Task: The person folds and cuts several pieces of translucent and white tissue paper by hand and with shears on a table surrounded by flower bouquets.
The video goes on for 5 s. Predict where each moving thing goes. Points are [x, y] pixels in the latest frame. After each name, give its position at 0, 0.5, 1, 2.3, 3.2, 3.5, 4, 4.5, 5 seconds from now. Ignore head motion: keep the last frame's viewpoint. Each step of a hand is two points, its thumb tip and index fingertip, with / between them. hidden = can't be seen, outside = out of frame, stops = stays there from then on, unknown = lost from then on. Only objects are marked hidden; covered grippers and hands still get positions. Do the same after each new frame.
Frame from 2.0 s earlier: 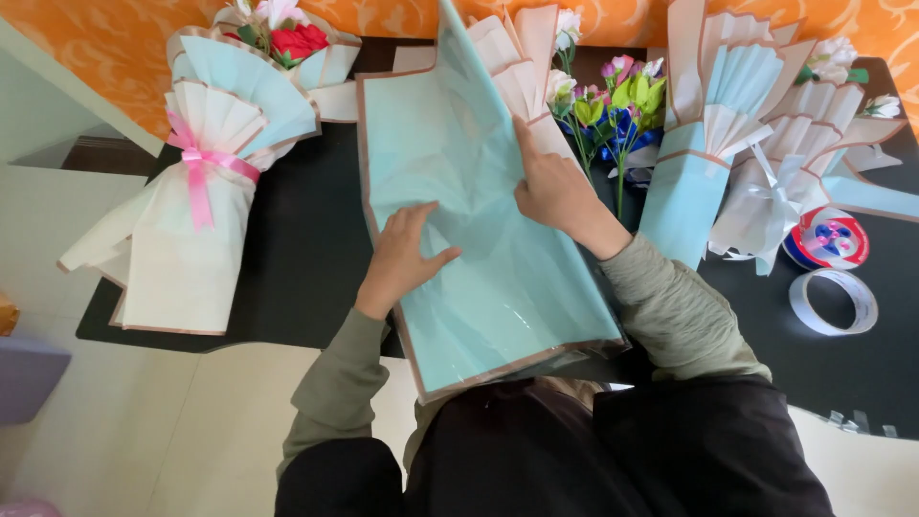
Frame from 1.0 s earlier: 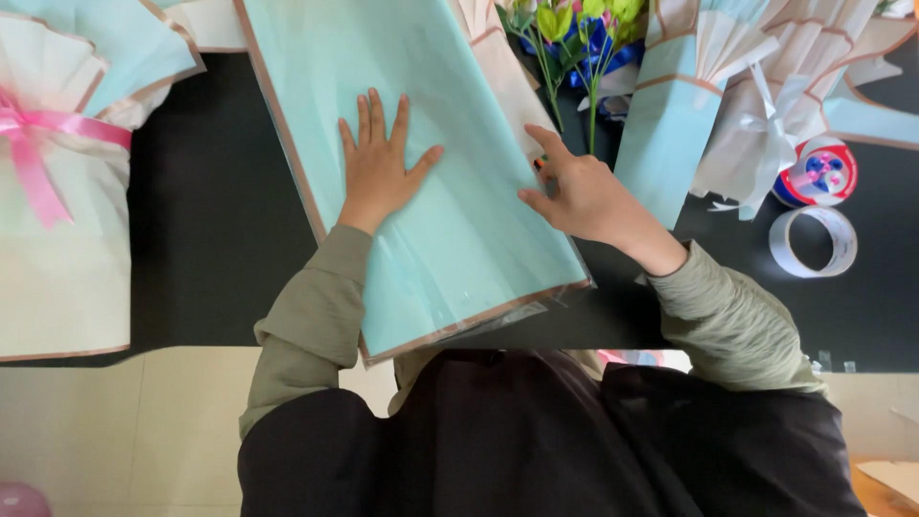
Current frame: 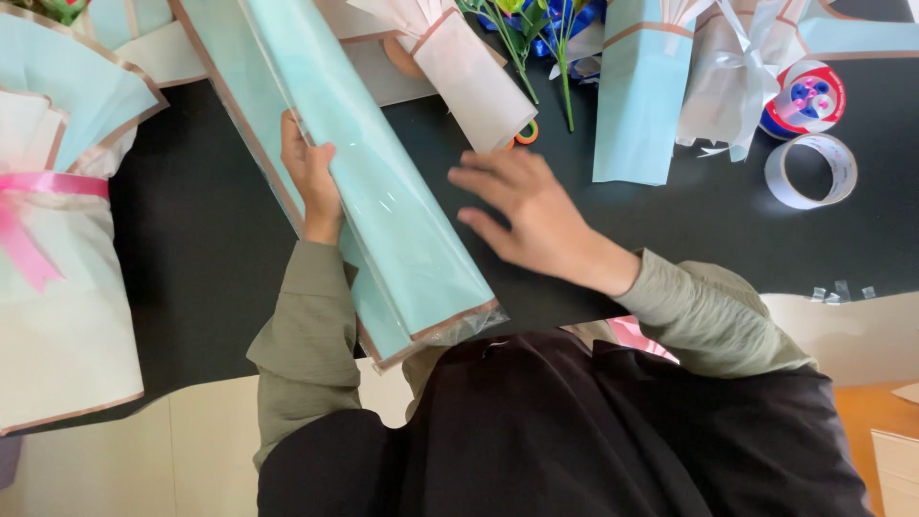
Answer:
pack of light blue wrapping paper: [359, 165] [331, 172] [352, 183] [312, 175] [346, 161] [336, 194] stops
pale pink pleated bouquet wrap: [448, 43] [429, 47] [422, 48] [291, 164] stops
translucent white paper sheet with brown trim: [385, 72] [385, 72] [385, 72] [385, 72] outside outside [479, 14] [478, 114] [490, 93]
left hand: [332, 145]/[324, 124] [317, 146]/[316, 124] [322, 153]/[270, 134] [434, 216]/[409, 199] [435, 168]/[431, 154] [437, 164]/[436, 141] [401, 85]/[341, 43] [473, 229]/[456, 245] [548, 232]/[489, 117]
right hand: [461, 217]/[452, 178] [446, 105]/[472, 24] [417, 92]/[448, 17] [374, 50]/[367, 48] outside outside outside [545, 61]/[535, 17] [558, 98]/[550, 48]

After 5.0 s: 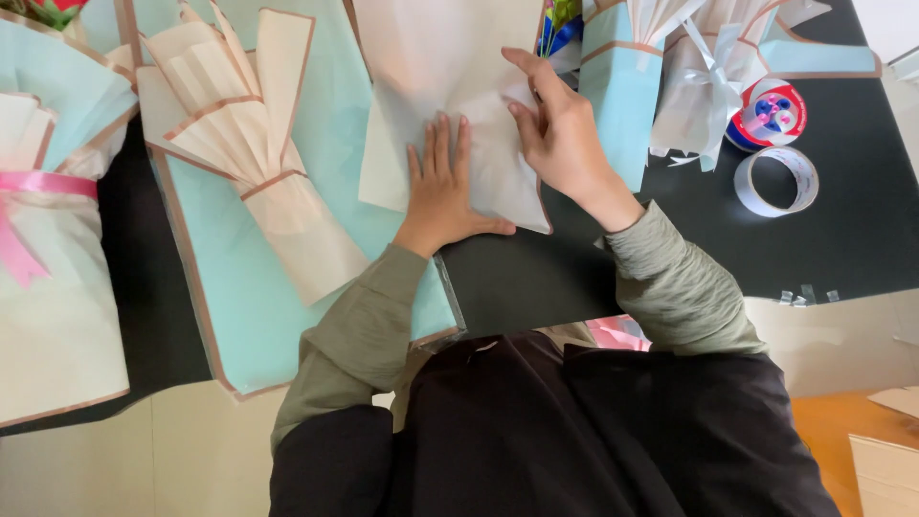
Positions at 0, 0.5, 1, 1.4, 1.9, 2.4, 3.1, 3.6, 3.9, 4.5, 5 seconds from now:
translucent white paper sheet with brown trim: [448, 93] [439, 102] [438, 109] [435, 111] [421, 105] [421, 105] [421, 105] [421, 105] [421, 105] [426, 96] [428, 87]
left hand: [518, 231]/[460, 121] [497, 191]/[485, 124] [523, 197]/[484, 137] [518, 203]/[474, 140] [512, 201]/[473, 145] [513, 198]/[478, 146] [516, 204]/[474, 147] [517, 202]/[474, 147] [519, 199]/[479, 144] [450, 146]/[449, 149] [423, 151]/[424, 153]
right hand: [518, 102]/[508, 56] [480, 280]/[465, 242] [473, 240]/[471, 230] [445, 246]/[465, 209] [445, 252]/[462, 216] [449, 253]/[470, 228] [450, 260]/[466, 227] [447, 260]/[465, 235] [475, 273]/[487, 246] [517, 128]/[515, 109] [515, 135]/[540, 52]

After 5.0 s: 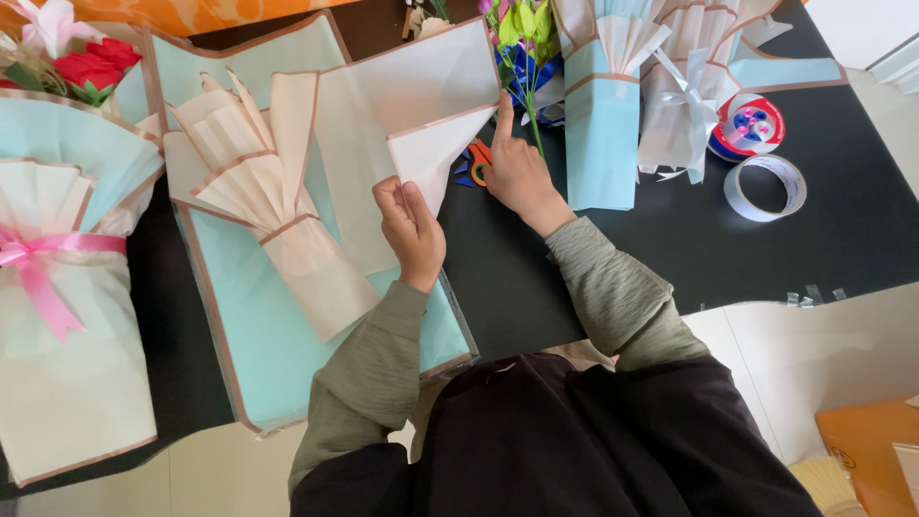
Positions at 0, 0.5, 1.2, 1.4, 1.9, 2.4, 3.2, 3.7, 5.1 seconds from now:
translucent white paper sheet with brown trim: [405, 132] [426, 141] [447, 187] [444, 193] [466, 195] [480, 265] [476, 271] [439, 324] [461, 262]
orange-handled scissors: [478, 155] [543, 174] [574, 234] stops
left hand: [407, 187]/[409, 190] [472, 200]/[467, 201] [511, 250]/[506, 223] [476, 222]/[468, 206] [385, 198]/[398, 179] [423, 293]/[431, 277] [402, 334]/[395, 337] [394, 354]/[378, 303] [362, 305]/[372, 285]
right hand: [494, 167]/[507, 94] [554, 203]/[547, 179] [550, 280]/[539, 235] [535, 288]/[508, 262] [592, 257]/[580, 261] [571, 313]/[562, 270] [582, 292]/[586, 302] [567, 390]/[534, 365] [571, 253]/[570, 253]

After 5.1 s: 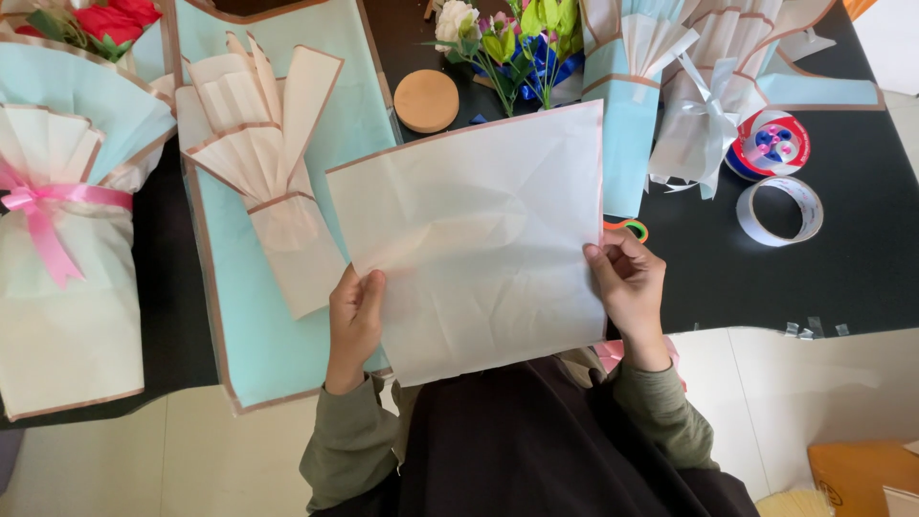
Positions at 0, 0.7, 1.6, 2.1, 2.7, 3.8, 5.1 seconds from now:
translucent white paper sheet with brown trim: [477, 244] [488, 312] [449, 170] [470, 139] [427, 117] [427, 127] [444, 205]
orange-handled scissors: [615, 227] [615, 227] [597, 241] [606, 243] [567, 297] [536, 302] [527, 319]
left hand: [372, 278]/[384, 259] [434, 266]/[394, 198] [344, 208]/[354, 190] [368, 167]/[371, 143] [331, 158]/[339, 142] [324, 163]/[330, 147] [493, 310]/[472, 252]
right hand: [589, 248]/[589, 248] [578, 256]/[567, 267] [624, 262]/[603, 235] [626, 263]/[609, 237] [570, 340]/[556, 275] [539, 346]/[521, 293] [531, 352]/[516, 307]

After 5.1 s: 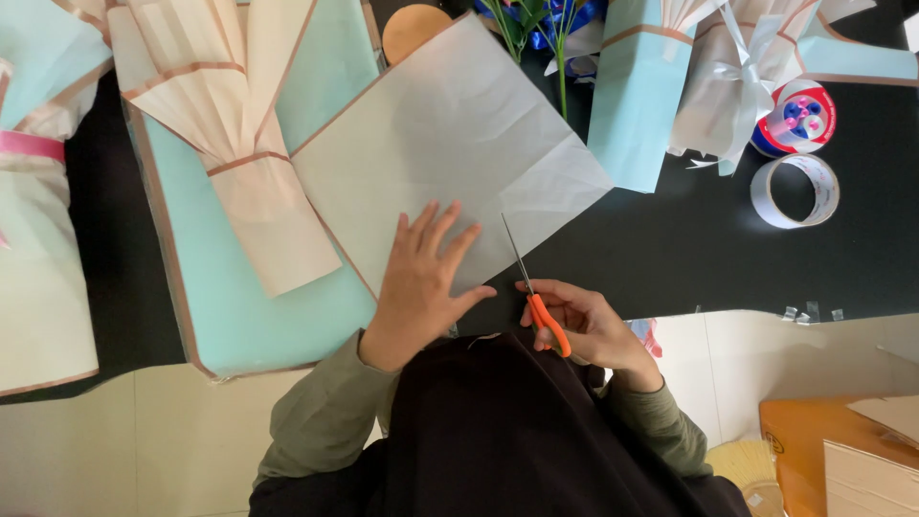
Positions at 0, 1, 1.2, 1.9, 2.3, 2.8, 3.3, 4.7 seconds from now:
translucent white paper sheet with brown trim: [448, 172] [484, 166] [515, 181] [537, 308] [482, 202] [496, 186] [482, 181] [449, 255]
orange-handled scissors: [534, 302] [595, 251] hidden hidden hidden [600, 216] stops
left hand: [497, 290]/[477, 227] [452, 276]/[472, 265] [440, 288]/[464, 278] [374, 302]/[378, 289] [330, 217]/[352, 226] [432, 293]/[382, 239] [382, 294]/[338, 239] [376, 316]/[376, 305]
right hand: [537, 336]/[521, 287] [605, 270]/[597, 241] [609, 240]/[616, 227] [623, 228]/[620, 203] [584, 172]/[570, 190] [617, 216]/[565, 195] [482, 304]/[469, 265] [564, 297]/[544, 294]

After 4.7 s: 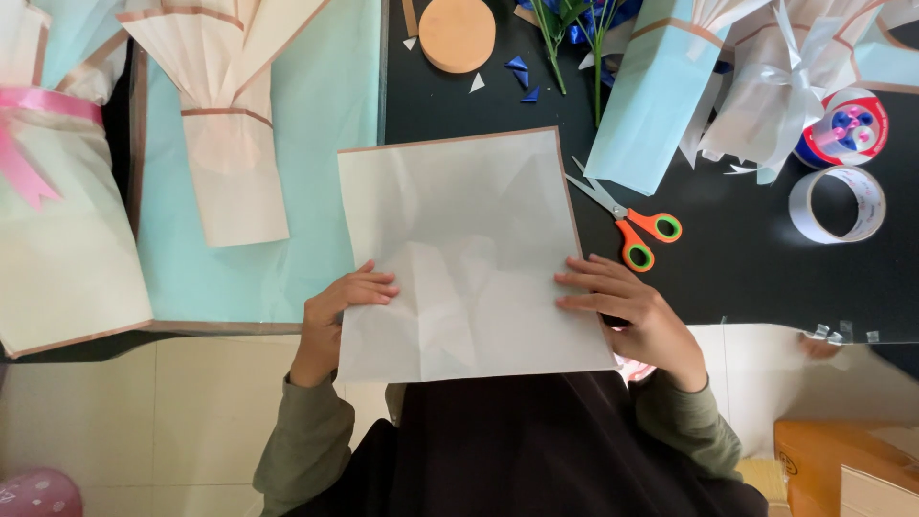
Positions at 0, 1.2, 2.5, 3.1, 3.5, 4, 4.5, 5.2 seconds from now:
left hand: [389, 315]/[390, 304] [387, 274]/[369, 257] [476, 291]/[464, 245] [464, 294]/[458, 249] [479, 291]/[469, 245] [478, 300]/[473, 255] [476, 302]/[476, 256] [485, 300]/[472, 252]
right hand: [581, 309]/[561, 305] [574, 229]/[594, 214] [498, 308]/[485, 268] [509, 298]/[490, 268] [518, 289]/[485, 258] [528, 286]/[527, 247] [533, 225]/[530, 193] [527, 222]/[527, 188]

